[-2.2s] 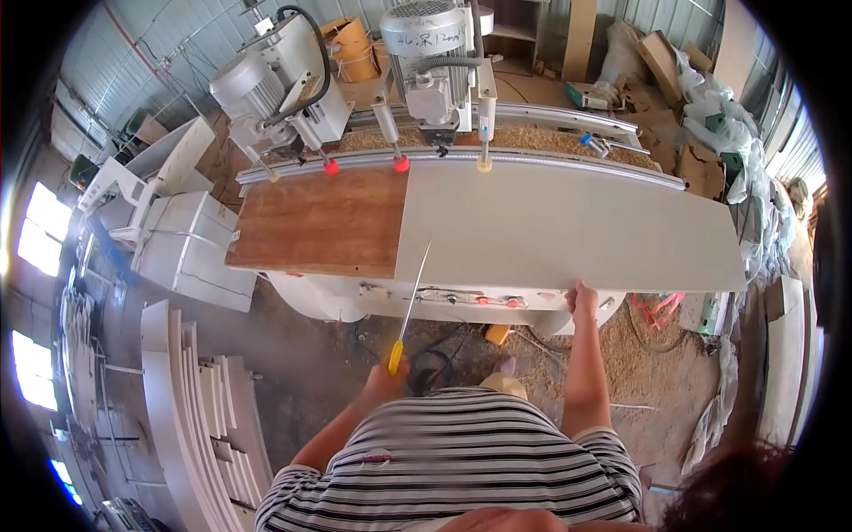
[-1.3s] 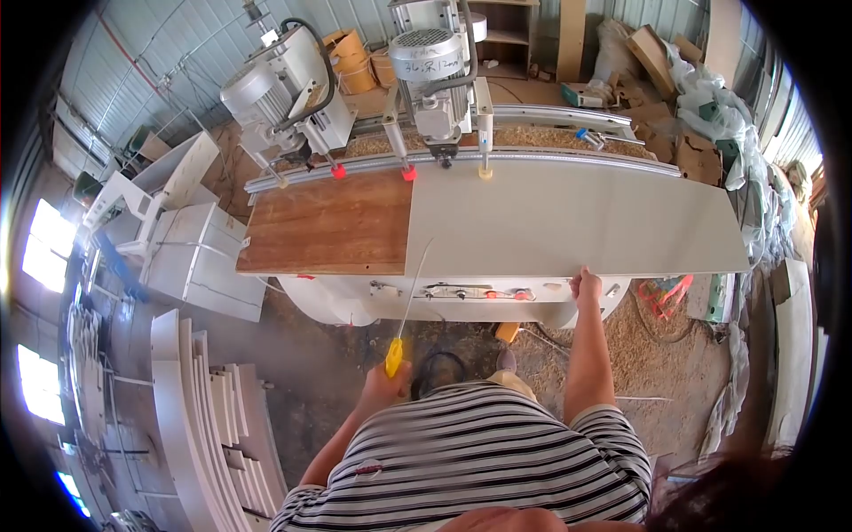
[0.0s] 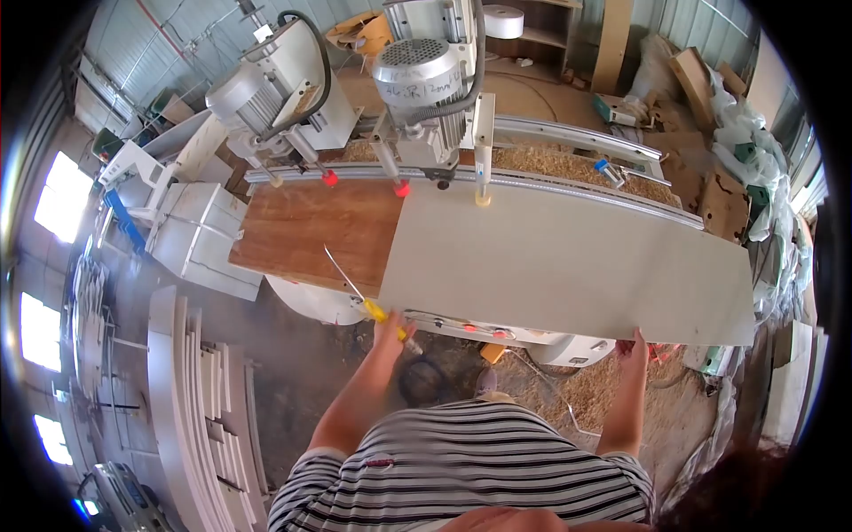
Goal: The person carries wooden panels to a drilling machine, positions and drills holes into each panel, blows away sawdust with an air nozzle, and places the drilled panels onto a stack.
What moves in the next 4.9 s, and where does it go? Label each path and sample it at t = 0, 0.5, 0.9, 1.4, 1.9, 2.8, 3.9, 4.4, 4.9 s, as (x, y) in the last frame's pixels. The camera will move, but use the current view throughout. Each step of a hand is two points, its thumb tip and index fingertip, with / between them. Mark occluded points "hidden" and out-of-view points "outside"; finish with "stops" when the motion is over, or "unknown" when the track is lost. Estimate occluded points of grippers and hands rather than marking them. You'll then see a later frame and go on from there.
light grey wooden panel: (566, 263) (560, 272) (465, 276) (408, 248) (403, 250) (414, 257) (431, 255) (341, 248) (302, 236)
yellow air blow gun: (374, 310) (351, 307) (266, 324) (309, 351) (321, 352) (290, 360) (331, 348) (290, 335) (299, 359)
left hand: (396, 309)/(400, 315) (371, 303)/(370, 302) (282, 316)/(286, 324) (320, 361)/(321, 361) (325, 366)/(323, 373) (307, 370)/(312, 376) (344, 355)/(350, 365) (306, 341)/(313, 348) (308, 369)/(311, 370)
right hand: (639, 327)/(630, 329) (611, 337)/(607, 337) (475, 345)/(474, 337) (410, 301)/(410, 301) (412, 299)/(409, 303) (467, 315)/(462, 323) (605, 337)/(600, 337) (469, 318)/(469, 314) (395, 295)/(396, 293)

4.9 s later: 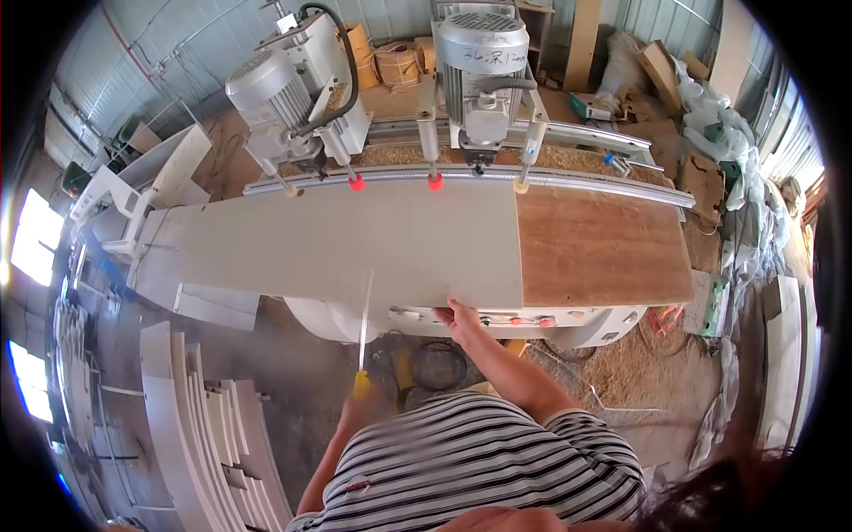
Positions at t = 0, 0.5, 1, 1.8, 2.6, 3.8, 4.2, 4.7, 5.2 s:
light grey wooden panel: (349, 243) (345, 245) (350, 246) (377, 244) (377, 244) (424, 232) (467, 262) (410, 307) (373, 347)
yellow air blow gun: (361, 382) (371, 385) (377, 395) (428, 410) (467, 388) (600, 346) hidden hidden hidden
left hand: (374, 391)/(376, 391) (384, 404)/(384, 403) (389, 410)/(388, 407) (417, 414)/(412, 408) (472, 391)/(471, 389) (433, 303)/(434, 307) (534, 358)/(535, 355) (355, 352)/(365, 348) (355, 366)/(364, 367)
right hand: (452, 296)/(451, 295) (448, 294)/(446, 296) (453, 303)/(450, 313) (524, 349)/(521, 353) (475, 382)/(464, 382) (608, 342)/(603, 348) (601, 326)/(597, 323) (656, 301)/(667, 296) (534, 235)/(545, 235)

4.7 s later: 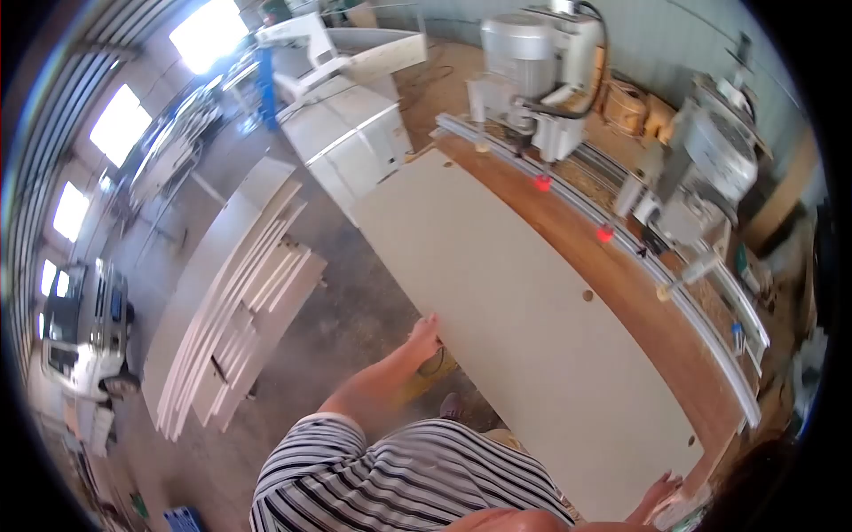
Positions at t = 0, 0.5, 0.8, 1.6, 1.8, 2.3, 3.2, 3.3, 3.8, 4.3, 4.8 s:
light grey wooden panel: (522, 319) (490, 320) (427, 332) (220, 346) (208, 339) (168, 310) (168, 364) stops
left hand: (436, 313)/(446, 316) (427, 324)/(432, 329) (385, 356)/(392, 363) (222, 390)/(236, 388) (221, 389)/(231, 386) (177, 351)/(180, 350) (321, 441)/(325, 438) (335, 444)/(338, 440) (367, 445)/(367, 440) outside outside
right hand: (669, 476)/(679, 480) (643, 341)/(649, 348) (603, 319)/(616, 325) (264, 244)/(289, 240) (242, 239)/(261, 233) (182, 229)/(194, 220) (228, 427)/(230, 424) (244, 453)/(246, 450) (329, 519)/(329, 516) (374, 530)/outside (381, 530)/outside

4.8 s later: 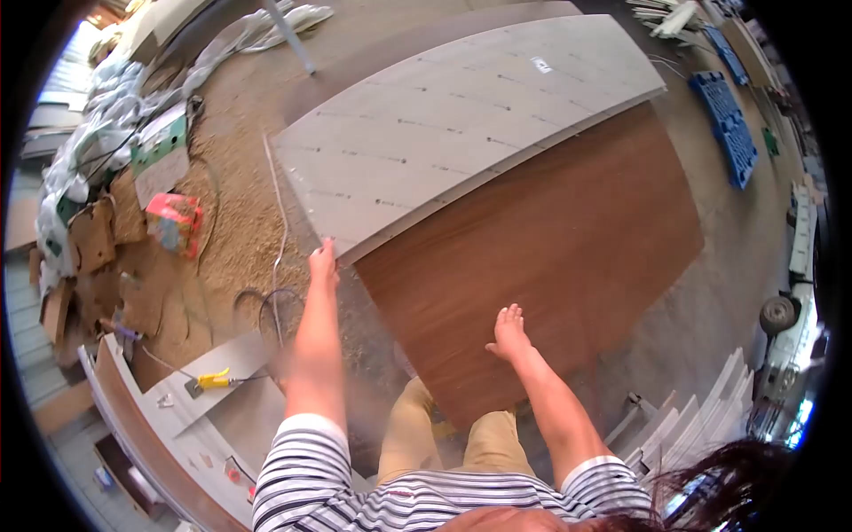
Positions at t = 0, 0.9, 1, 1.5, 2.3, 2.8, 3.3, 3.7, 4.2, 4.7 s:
light grey wooden panel: (466, 120) (635, 267) (656, 285) (681, 292) (558, 490) outside hidden hidden outside outside
left hand: (327, 235)/(333, 243) (396, 479)/(404, 478) (390, 483)/(396, 481) (429, 486)/(408, 475) outside outside outside outside outside outside
right hand: (490, 346)/(508, 307) (566, 409)/(554, 403) (554, 415)/(546, 409) (523, 412)/(526, 415) (535, 341)/(511, 342) (454, 445)/(445, 452) unknown

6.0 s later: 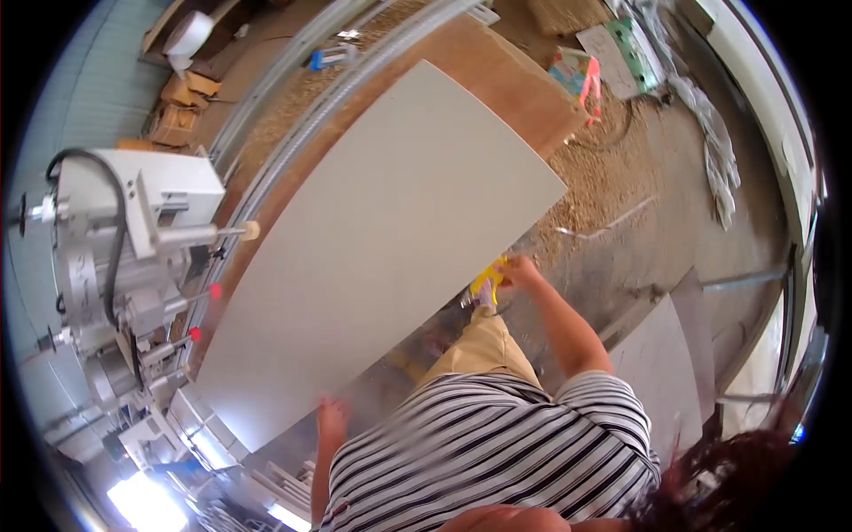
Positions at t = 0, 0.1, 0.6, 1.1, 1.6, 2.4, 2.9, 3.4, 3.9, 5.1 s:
yellow air blow gun: (490, 275) (467, 306) (295, 426) (307, 454) (282, 428) (291, 467) (308, 465) (313, 464) (313, 471) (298, 448)
light grey wooden panel: (366, 259) (362, 257) (325, 291) (302, 310) (256, 345) (239, 359) (241, 359) (239, 361) (240, 357) (285, 334)
left hand: (325, 396)/(343, 393) (358, 390)/(367, 382) (315, 429)/(323, 431) (320, 451)/(323, 449) (292, 428)/(295, 423) (300, 472)/(298, 470) (321, 470)/(327, 466) (323, 469)/(328, 464) (326, 473)/(341, 471) (303, 437)/(310, 434)
right hand: (496, 271)/(494, 272) (479, 310)/(475, 301) (509, 236)/(523, 180) (499, 280)/(479, 224) (359, 343)/(345, 305) (322, 374)/(305, 343) (323, 373)/(306, 339) (336, 365)/(329, 341) (344, 340)/(350, 342) (439, 263)/(441, 272)

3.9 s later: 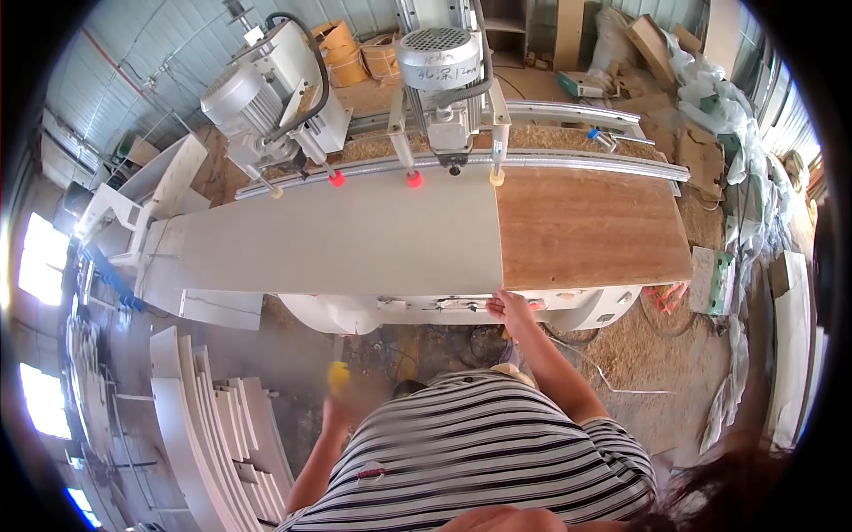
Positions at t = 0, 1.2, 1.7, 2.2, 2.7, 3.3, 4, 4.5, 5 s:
yellow air blow gun: (338, 375) (327, 346) (370, 327) (386, 294) (389, 334) (385, 339) (389, 380) (395, 385) (370, 366)
light grey wooden panel: (339, 237) (397, 259) (455, 260) (461, 239) (453, 234) (453, 237) (463, 234) (459, 236) (469, 237)
left hand: (353, 387)/(359, 400) (345, 341)/(351, 347) (393, 322)/(393, 323) (407, 292)/(406, 296) (400, 342)/(395, 349) (396, 347)/(389, 361) (400, 387)/(398, 397) (411, 394)/(412, 397) (391, 371)/(394, 382)
right hand: (500, 288)/(494, 296) (595, 290)/(590, 297) (587, 303)/(575, 315) (595, 274)/(579, 286) (524, 278)/(508, 293) (522, 277)/(507, 295) (513, 284)/(507, 292) (476, 283)/(471, 290) (495, 286)/(491, 293)

